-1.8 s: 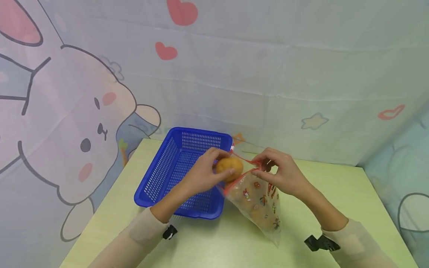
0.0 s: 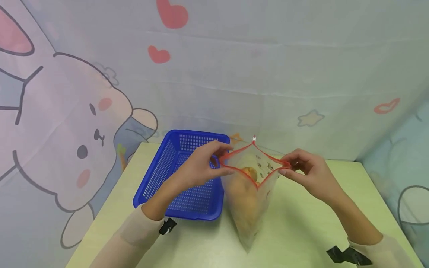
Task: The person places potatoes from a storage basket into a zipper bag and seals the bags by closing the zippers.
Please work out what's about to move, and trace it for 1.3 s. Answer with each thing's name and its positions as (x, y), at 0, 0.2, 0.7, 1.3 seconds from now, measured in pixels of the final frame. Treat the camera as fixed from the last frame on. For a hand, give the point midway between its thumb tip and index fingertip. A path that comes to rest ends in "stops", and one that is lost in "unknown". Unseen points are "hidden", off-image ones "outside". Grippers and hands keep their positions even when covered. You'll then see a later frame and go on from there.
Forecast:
left hand: (230, 158) (229, 159) (249, 193) (250, 197)
right hand: (276, 166) (278, 168) (276, 160) (244, 140)

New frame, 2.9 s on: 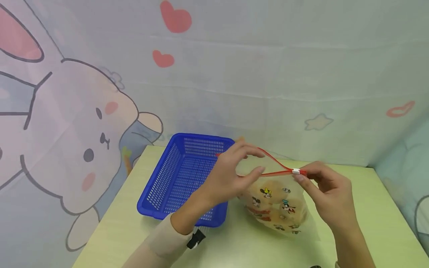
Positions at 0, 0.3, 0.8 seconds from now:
left hand: (260, 161) (286, 171) (286, 174)

